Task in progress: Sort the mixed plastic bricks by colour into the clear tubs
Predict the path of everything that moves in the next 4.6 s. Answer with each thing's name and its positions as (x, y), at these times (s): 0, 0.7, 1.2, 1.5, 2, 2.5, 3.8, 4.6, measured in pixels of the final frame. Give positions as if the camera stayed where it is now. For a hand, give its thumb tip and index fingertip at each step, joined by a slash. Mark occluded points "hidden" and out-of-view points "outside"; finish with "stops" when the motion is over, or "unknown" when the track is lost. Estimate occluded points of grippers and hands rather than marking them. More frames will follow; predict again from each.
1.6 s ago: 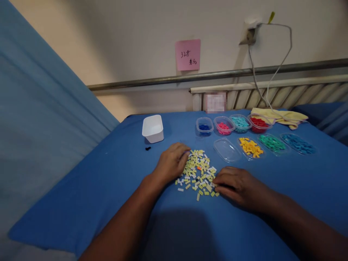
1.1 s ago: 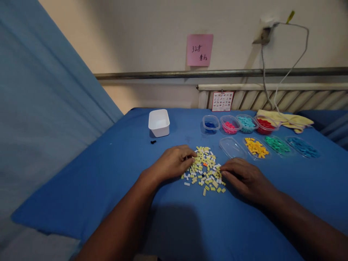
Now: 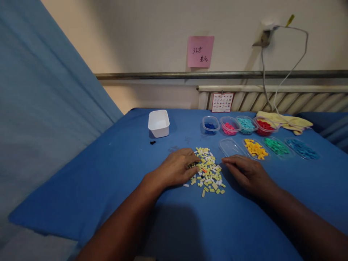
pale yellow brick: hidden hidden (215, 165) (215, 163) (216, 165) (231, 155) hidden (236, 154)
left hand: (199, 168)/(201, 166) (196, 167)/(198, 167) (213, 167)/(213, 167) (216, 168)/(213, 164) (215, 166)/(216, 168) (190, 151)/(191, 152) (187, 173)/(194, 170) (187, 174)/(190, 174)
right hand: (227, 166)/(220, 163) (219, 179)/(213, 173) (215, 168)/(211, 164) (215, 168)/(213, 163) (217, 170)/(215, 166) (232, 159)/(230, 156) (224, 174)/(219, 167) (239, 156)/(235, 147)

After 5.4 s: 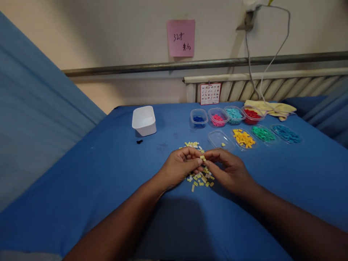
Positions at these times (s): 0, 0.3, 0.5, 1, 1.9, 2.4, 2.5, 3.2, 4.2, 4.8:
pale yellow brick: (203, 157) (203, 157) (203, 157) (204, 158) (204, 158) (204, 162) (204, 161) (220, 147) (216, 142) (216, 142)
left hand: (207, 161)/(201, 158) (206, 161)/(205, 157) (204, 159)/(205, 158) (201, 162)/(208, 162) (204, 160)/(205, 167) (207, 163)/(203, 172) (207, 161)/(202, 171) (169, 174)/(176, 173) (169, 182)/(170, 184) (183, 185)/(182, 185)
right hand: (207, 163)/(202, 158) (207, 161)/(202, 158) (205, 159)/(203, 157) (204, 157)/(204, 157) (203, 159)/(202, 159) (204, 164)/(201, 165) (204, 164)/(200, 162) (227, 147)/(223, 142) (212, 169)/(205, 169) (204, 182)/(197, 179)

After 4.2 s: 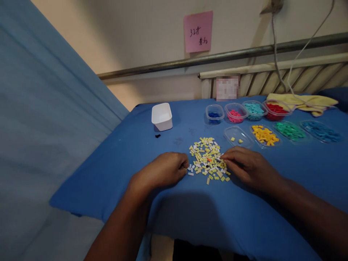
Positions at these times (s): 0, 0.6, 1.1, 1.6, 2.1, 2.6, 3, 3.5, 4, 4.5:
pale yellow brick: hidden hidden (227, 146) (221, 145) (224, 149) (225, 149) (224, 148) (225, 149) (226, 148) (238, 142)
left hand: (185, 171)/(185, 173) (198, 174)/(197, 174) (232, 147)/(225, 146) (225, 146)/(224, 143) (226, 147)/(226, 144) (228, 150)/(223, 149) (227, 151)/(226, 148) (229, 152)/(226, 152) (228, 149)/(223, 148) (199, 139)/(200, 138)
right hand: (227, 162)/(219, 162) (218, 173)/(212, 170) (228, 150)/(226, 149) (227, 149)/(226, 148) (225, 152)/(223, 152) (228, 151)/(225, 152) (226, 151)/(225, 151) (224, 151)/(227, 153) (225, 151)/(224, 148) (249, 136)/(244, 132)

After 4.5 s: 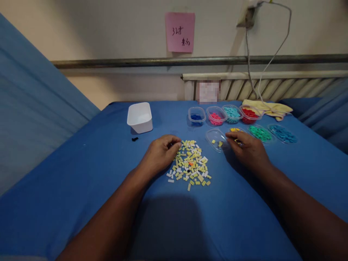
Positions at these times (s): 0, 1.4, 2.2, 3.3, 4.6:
pale yellow brick: hidden hidden (200, 161) (227, 141) (227, 142)
left hand: (180, 144)/(182, 144) (189, 157)/(190, 156) (204, 166)/(205, 160) (182, 149)/(184, 148) (191, 182)/(202, 183)
right hand: (228, 140)/(224, 136) (201, 175)/(200, 177) (205, 165)/(202, 165) (229, 139)/(224, 135) (208, 173)/(206, 175)

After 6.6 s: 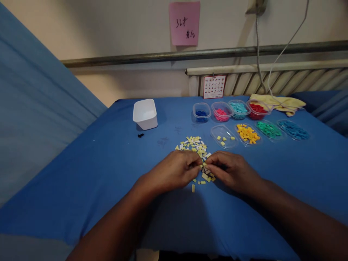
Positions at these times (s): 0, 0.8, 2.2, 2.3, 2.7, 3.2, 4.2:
pale yellow brick: (204, 165) (207, 161) (227, 141) (226, 141) (226, 141) (226, 141) hidden
left hand: (200, 168)/(201, 171) (210, 165)/(210, 163) (190, 179)/(196, 181) (187, 182)/(195, 182) (185, 188)/(188, 188) (189, 184)/(191, 188) (214, 152)/(214, 152)
right hand: (208, 167)/(207, 169) (209, 164)/(207, 166) (229, 142)/(227, 139) (229, 141)/(226, 137) (202, 188)/(202, 190) (218, 167)/(216, 168) (227, 139)/(226, 139)

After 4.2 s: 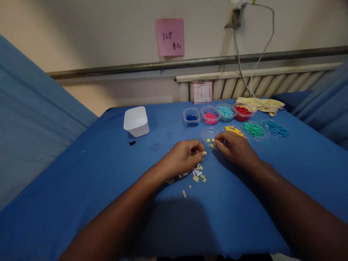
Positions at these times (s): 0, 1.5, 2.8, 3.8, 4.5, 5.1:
pale yellow brick: hidden hidden hidden (204, 166) (213, 146) hidden
left hand: (203, 156)/(204, 155) (166, 140)/(169, 138) (166, 141)/(169, 138) (167, 142)/(171, 140) (166, 141)/(170, 139) (179, 153)/(183, 152)
right hand: (216, 142)/(215, 142) (210, 181)/(202, 183) (203, 165)/(197, 164) (206, 168)/(202, 169) (216, 146)/(214, 147) (209, 147)/(204, 147)

